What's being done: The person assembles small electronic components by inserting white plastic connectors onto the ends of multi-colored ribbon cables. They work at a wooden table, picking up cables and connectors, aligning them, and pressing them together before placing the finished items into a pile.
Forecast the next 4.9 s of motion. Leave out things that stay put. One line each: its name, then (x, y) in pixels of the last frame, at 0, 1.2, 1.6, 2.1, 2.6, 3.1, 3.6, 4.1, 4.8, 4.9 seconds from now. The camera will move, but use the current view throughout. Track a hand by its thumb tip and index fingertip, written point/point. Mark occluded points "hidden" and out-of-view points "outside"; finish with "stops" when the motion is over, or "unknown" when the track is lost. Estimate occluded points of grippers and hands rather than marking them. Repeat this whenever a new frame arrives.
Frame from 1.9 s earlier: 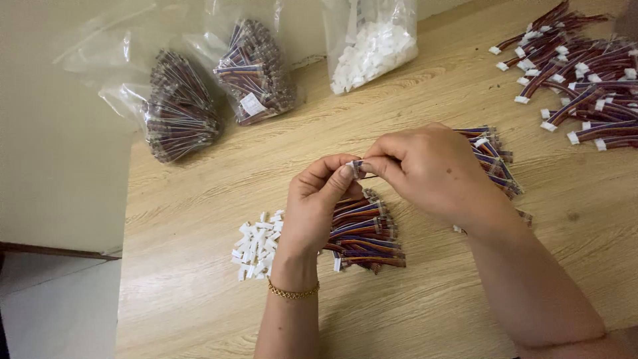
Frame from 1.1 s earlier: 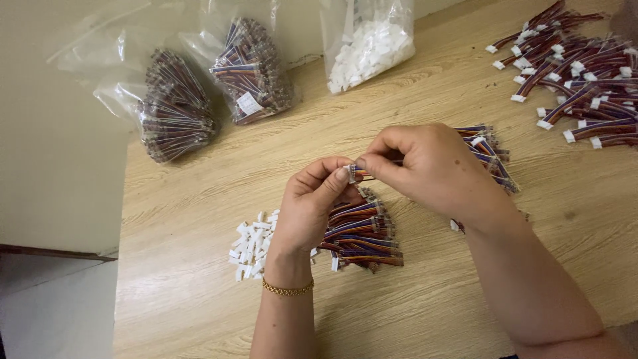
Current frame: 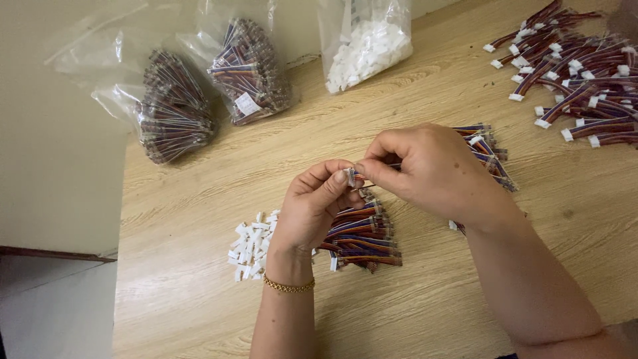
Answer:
small white plastic connector: (349, 177) (347, 177) (352, 179) (350, 177) (349, 176) (349, 176) (347, 176) (348, 176) (340, 169) (339, 168)
left hand: (345, 173)/(354, 170) (342, 174)/(351, 170) (347, 177)/(354, 173) (344, 173)/(352, 169) (342, 171)/(355, 168) (342, 172)/(355, 168) (340, 172)/(350, 167) (345, 175)/(352, 169) (335, 168)/(342, 161) (332, 165)/(343, 158)
right hand: (366, 167)/(371, 172) (363, 177)/(365, 177) (372, 175)/(371, 181) (366, 175)/(367, 179) (363, 177)/(362, 181) (366, 174)/(364, 177) (365, 179)/(368, 183) (362, 178)/(363, 186) (369, 170)/(371, 181) (367, 174)/(372, 184)

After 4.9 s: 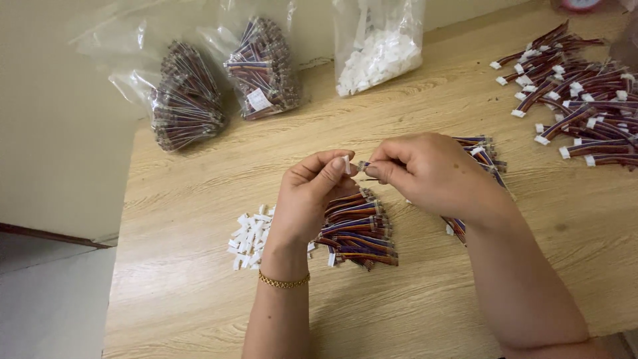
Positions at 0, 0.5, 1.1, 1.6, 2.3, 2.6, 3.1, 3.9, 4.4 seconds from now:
multi-colored ribbon cable: (369, 168) (368, 173) (370, 172) (371, 171) (371, 168) (370, 150) (370, 210) (421, 286) (410, 296)
left hand: (340, 160)/(350, 155) (343, 164)/(354, 158) (347, 166)/(357, 159) (347, 165)/(357, 159) (349, 163)/(358, 154) (344, 164)/(350, 157) (363, 219)/(362, 208) (371, 313)/(369, 294) (384, 297)/(394, 282)
right hand: (374, 169)/(377, 180) (368, 175)/(379, 187) (373, 175)/(384, 180) (374, 175)/(385, 182) (377, 169)/(382, 175) (370, 152)/(371, 162) (370, 211)/(372, 218) (416, 280)/(416, 289) (403, 298)/(404, 306)

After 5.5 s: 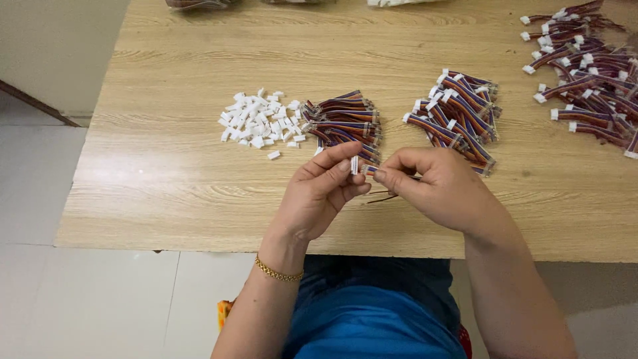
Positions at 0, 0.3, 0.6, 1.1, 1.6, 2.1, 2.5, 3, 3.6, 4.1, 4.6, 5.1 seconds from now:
small white plastic connector: (355, 165) (359, 167) (359, 168) (359, 169) (360, 170) (361, 173) (362, 174) (368, 174) (364, 172) (365, 173) (365, 171) (360, 168)
left hand: (348, 164)/(358, 147) (352, 166)/(363, 151) (353, 166)/(365, 152) (352, 168)/(363, 154) (353, 170)/(361, 154) (355, 171)/(362, 157) (355, 175)/(362, 158) (361, 175)/(366, 158) (363, 174)/(366, 160) (362, 177)/(366, 162) (362, 174)/(366, 163) (355, 171)/(361, 159)

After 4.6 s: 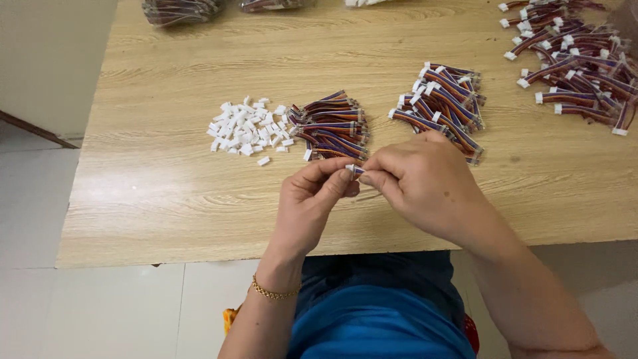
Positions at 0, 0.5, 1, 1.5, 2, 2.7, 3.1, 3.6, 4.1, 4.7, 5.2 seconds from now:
multi-colored ribbon cable: (364, 172) (360, 169) (362, 173) (361, 173) (361, 162) (370, 150) (375, 147) (370, 165) (385, 153) (377, 152) (380, 159)
small white plastic connector: (350, 169) (346, 166) (350, 171) (348, 171) (348, 160) (336, 140) (341, 136) (337, 157) (349, 139) (359, 147) (363, 153)
left hand: (347, 172)/(351, 160) (340, 169)/(346, 157) (346, 175)/(352, 163) (344, 174)/(348, 162) (344, 163)/(348, 153) (340, 166)/(345, 156) (352, 179)/(352, 164) (338, 174)/(346, 169) (344, 173)/(347, 174) (359, 174)/(363, 174) (352, 182)/(356, 187)
right hand: (365, 172)/(372, 178) (359, 172)/(368, 180) (361, 173)/(368, 177) (357, 172)/(361, 179) (359, 155)/(366, 169) (386, 156)/(383, 162) (390, 153)/(385, 160) (386, 168)/(386, 175) (393, 167)/(392, 166) (371, 173)/(368, 166) (371, 181)/(370, 180)

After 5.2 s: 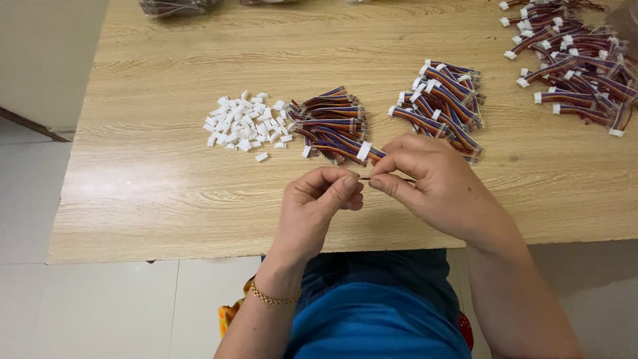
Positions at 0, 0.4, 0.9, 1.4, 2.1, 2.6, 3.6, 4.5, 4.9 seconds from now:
multi-colored ribbon cable: (381, 157) (374, 161) (370, 172) (367, 171) (366, 171) (366, 172) (361, 172) (360, 173) (359, 164)
small white plastic connector: (364, 151) (360, 156) (351, 171) (343, 173) (345, 175) (347, 175) (346, 175) (348, 173) (346, 164)
left hand: (352, 180)/(356, 185) (352, 178)/(356, 187) (345, 170)/(350, 161) (336, 171)/(346, 161) (338, 173)/(349, 165) (343, 174)/(349, 165) (342, 176)/(346, 167) (345, 175)/(349, 166) (343, 165)/(347, 157)
right hand: (372, 179)/(370, 178) (367, 180)/(368, 182) (365, 193)/(367, 193) (364, 188)/(367, 195) (364, 182)/(373, 189) (364, 180)/(373, 188) (357, 181)/(363, 183) (365, 178)/(370, 185) (362, 177)/(363, 180)

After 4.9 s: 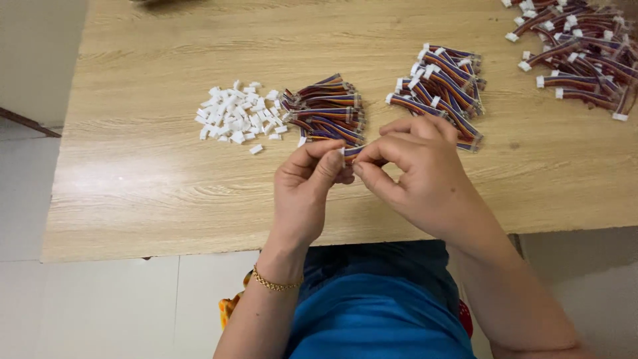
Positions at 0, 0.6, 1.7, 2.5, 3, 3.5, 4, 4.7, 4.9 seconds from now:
multi-colored ribbon cable: (356, 154) (354, 156) (455, 143) (455, 143) (455, 143) (455, 143) (453, 143) (416, 125) (410, 118)
small white plastic connector: (342, 155) (342, 156) hidden hidden hidden hidden hidden (400, 126) (397, 118)
multi-colored ribbon cable: hidden hidden (329, 111) (324, 112) (326, 103) (337, 172) (328, 166) (330, 170) (337, 169)
left hand: (339, 155)/(343, 147) (338, 161)/(342, 152) (273, 149)/(272, 138) (302, 159)/(303, 148) (296, 156)/(297, 144) (340, 177)/(344, 169) (325, 175)/(330, 179) (328, 178)/(331, 174) (336, 177)/(341, 172)
right hand: (358, 168)/(360, 171) (353, 167)/(357, 176) (368, 147)/(372, 134) (350, 121)/(352, 111) (348, 113)/(350, 104) (366, 156)/(360, 134) (387, 156)/(391, 140) (399, 137)/(410, 102) (401, 120)/(405, 98)

